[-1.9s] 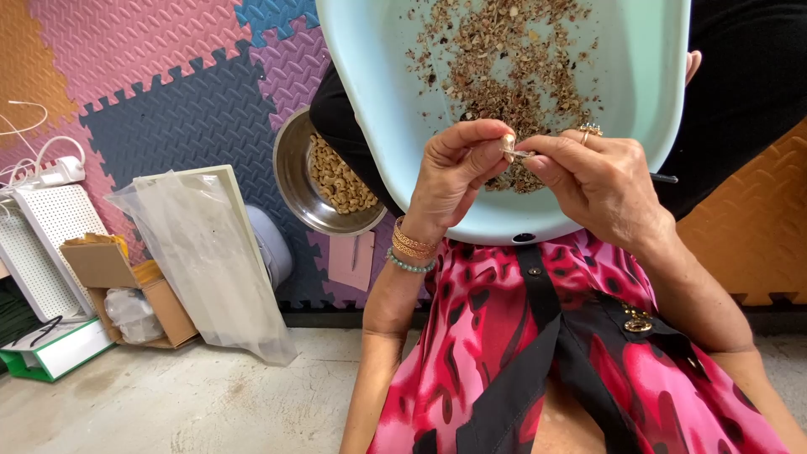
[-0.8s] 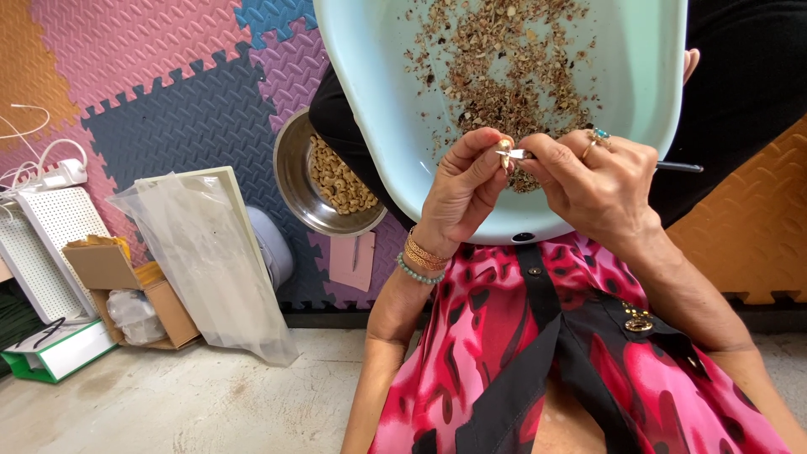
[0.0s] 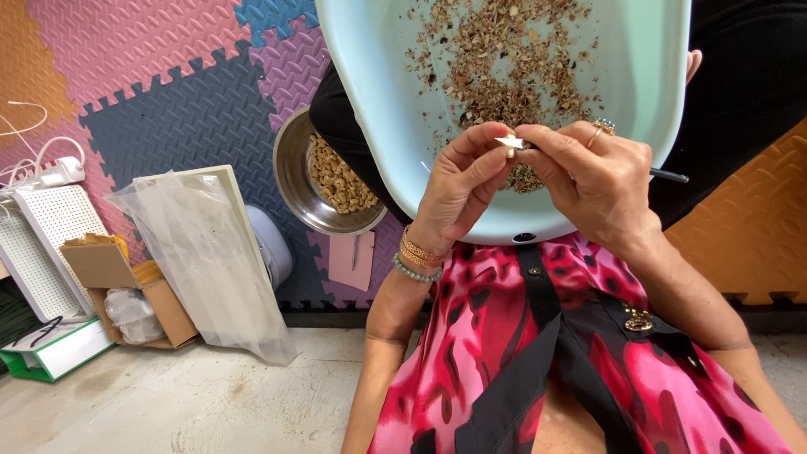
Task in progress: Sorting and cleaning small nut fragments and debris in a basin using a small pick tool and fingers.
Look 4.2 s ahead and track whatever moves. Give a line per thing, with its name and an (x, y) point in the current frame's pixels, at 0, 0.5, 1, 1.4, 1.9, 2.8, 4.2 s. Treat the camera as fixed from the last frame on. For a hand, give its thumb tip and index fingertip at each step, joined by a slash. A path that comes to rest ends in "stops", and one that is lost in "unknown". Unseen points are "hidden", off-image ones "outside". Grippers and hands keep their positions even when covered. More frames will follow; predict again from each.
black-handled craft knife: (590, 159) (567, 154) (567, 146) (568, 153) (571, 154) (584, 141) (597, 145)
left hand: (497, 151)/(501, 129) (507, 147)/(507, 123) (505, 142)/(506, 126) (517, 153)/(513, 134) (515, 151)/(511, 139) (520, 151)/(509, 118) (511, 167)/(508, 139)
right hand: (528, 147)/(525, 131) (527, 148)/(530, 139) (533, 142)/(528, 141) (533, 145)/(534, 149) (533, 144)/(535, 151) (542, 132)/(537, 125) (545, 147)/(542, 145)

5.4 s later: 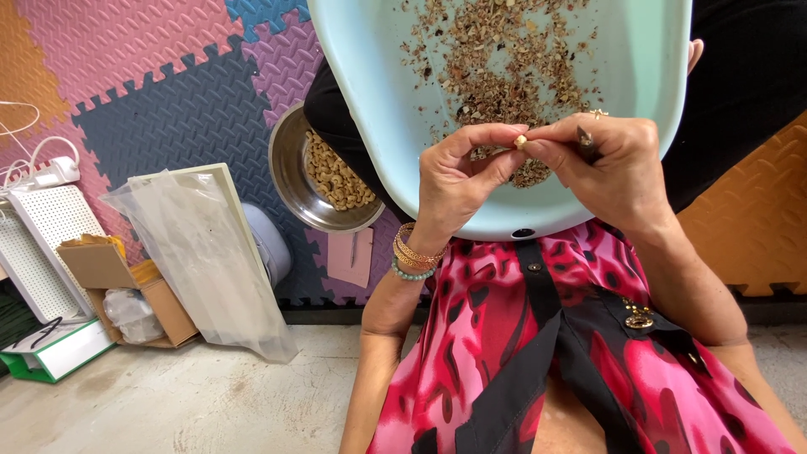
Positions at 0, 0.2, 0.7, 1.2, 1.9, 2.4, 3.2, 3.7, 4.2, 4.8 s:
black-handled craft knife: (588, 146) (584, 154) (587, 146) (587, 143) (587, 147) (587, 156) (584, 150) (581, 154) (566, 146) (597, 116)
pale cashew nut: (520, 141) (518, 142) (513, 136) (521, 146) (517, 150) (520, 153) (509, 141) (510, 147) (507, 145) (389, 178)
left hand: (518, 162)/(515, 134) (516, 163)/(512, 135) (508, 154)/(505, 118) (519, 165)/(519, 142) (512, 167)/(512, 145) (515, 169)/(515, 149) (501, 150)/(500, 132) (500, 155)/(498, 133) (499, 148)/(500, 133) (376, 184)/(372, 161)
right hand: (533, 149)/(531, 137) (538, 147)/(532, 136) (537, 146)/(533, 134) (535, 151)/(532, 148) (533, 154)/(529, 158) (533, 159)/(526, 158) (528, 155)/(525, 140) (530, 155)/(528, 144) (528, 143)/(522, 148) (551, 120)/(553, 117)

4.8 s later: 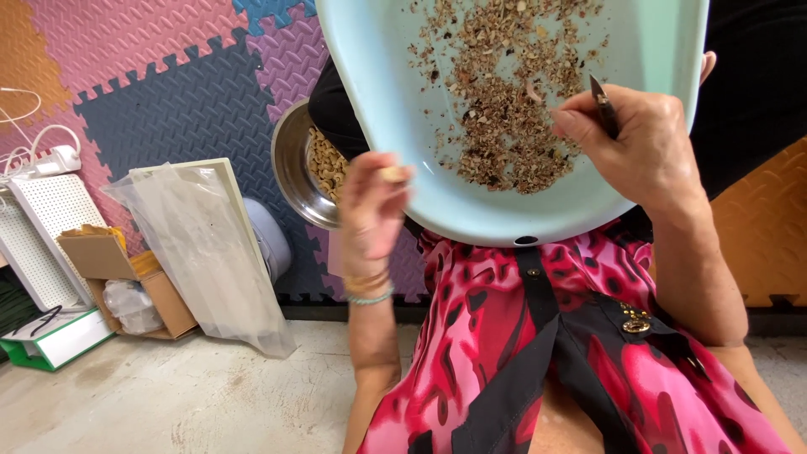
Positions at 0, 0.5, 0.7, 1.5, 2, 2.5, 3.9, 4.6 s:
black-handled craft knife: (608, 117) (649, 120) (660, 121) (669, 126) (667, 117) (672, 134) (662, 128) (625, 135)
left hand: (381, 180)/(378, 156) (473, 155)/(481, 134) (561, 161)/(577, 148) (518, 142)/(531, 144) (453, 112)/(465, 99) (457, 119)/(469, 102) (522, 91)/(511, 93) (549, 141)/(553, 127)
right hand: (561, 119)/(563, 117) (605, 104)/(597, 110) (616, 107)/(609, 108) (626, 114)/(619, 115) (621, 115)/(614, 116) (630, 108)/(608, 127) (618, 115)/(617, 112) (581, 138)/(581, 128)

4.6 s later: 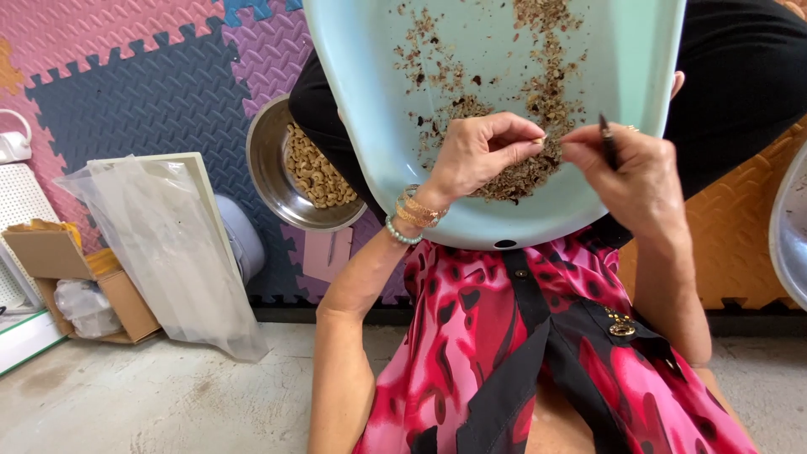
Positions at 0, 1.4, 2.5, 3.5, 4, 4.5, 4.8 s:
black-handled craft knife: (610, 149) (600, 159) (583, 168) (577, 168) (577, 164) (586, 177) (575, 171)
small cashew piece: (541, 140) (547, 143) (542, 149) (536, 152) (528, 147) (518, 141) (516, 141)
left hand: (538, 151)/(543, 137) (537, 159)/(545, 139) (530, 159)/(532, 150) (521, 163)/(528, 149) (517, 162)/(521, 140) (509, 156)/(508, 136) (506, 150)/(506, 136)
right hand: (569, 150)/(569, 140) (557, 144)/(561, 132) (555, 155)/(555, 142) (540, 158)/(549, 142) (542, 160)/(549, 133) (539, 159)/(540, 141) (548, 160)/(532, 144)

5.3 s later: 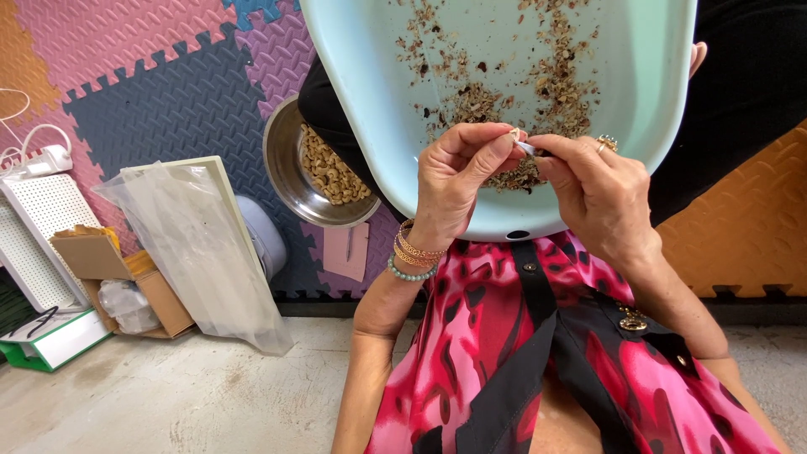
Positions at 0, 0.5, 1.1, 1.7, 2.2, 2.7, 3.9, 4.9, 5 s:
tiny cashew fragment: hidden hidden hidden hidden (498, 150) (516, 153) (525, 156) (514, 135) (515, 134)
left hand: (506, 141)/(506, 128) (509, 149)/(508, 130) (497, 142)/(503, 132) (481, 149)/(486, 143) (495, 158)/(495, 151) (508, 157)/(511, 151) (516, 166)/(519, 160) (506, 142)/(509, 136) (507, 141)/(510, 135)
right hand: (544, 156)/(534, 139) (548, 155)/(529, 149) (543, 157)/(527, 148) (544, 152)/(544, 133) (542, 153)/(545, 131) (528, 158)/(526, 148) (540, 157)/(541, 151) stops

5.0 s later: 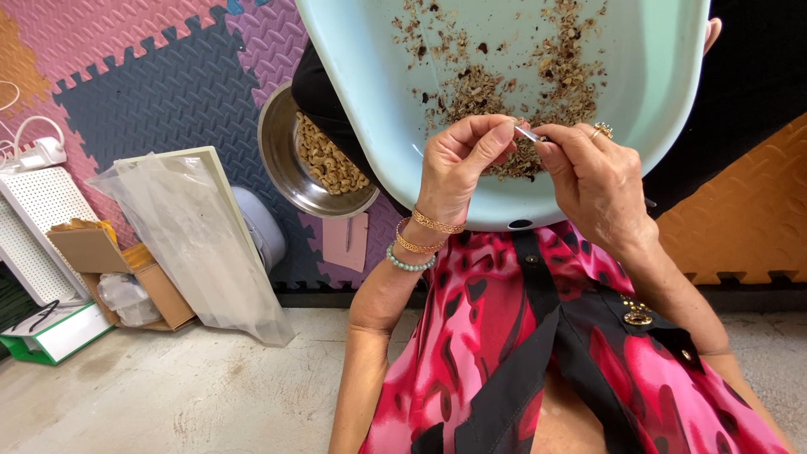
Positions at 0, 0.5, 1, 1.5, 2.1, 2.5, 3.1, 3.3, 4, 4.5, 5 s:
black-handled craft knife: (583, 164) (573, 150) (584, 168) (583, 168) (583, 167) (585, 162) (584, 158) (586, 157) (592, 156) (585, 120) (608, 113)
tiny cashew fragment: (517, 122) (513, 119) (513, 117) (514, 116) (513, 113) (510, 112) (506, 110) (512, 111) (513, 114) (521, 124) hidden
left hand: (509, 129)/(512, 124) (503, 127)/(507, 121) (502, 126)/(506, 121) (505, 127)/(506, 122) (501, 123)/(505, 120) (500, 121)/(504, 120) (492, 115)/(502, 115) (498, 119)/(507, 121) (502, 121)/(509, 124) (511, 134)/(516, 128) (458, 143)/(464, 107)
right hand: (543, 139)/(536, 132) (546, 139)/(546, 120) (546, 143)/(535, 126) (543, 145)/(537, 124) (535, 138)/(536, 117) (533, 134)/(534, 113) (537, 139)/(533, 121) (540, 136)/(534, 119) (543, 134)/(540, 117) (560, 111)/(556, 97) (594, 100)/(586, 91)

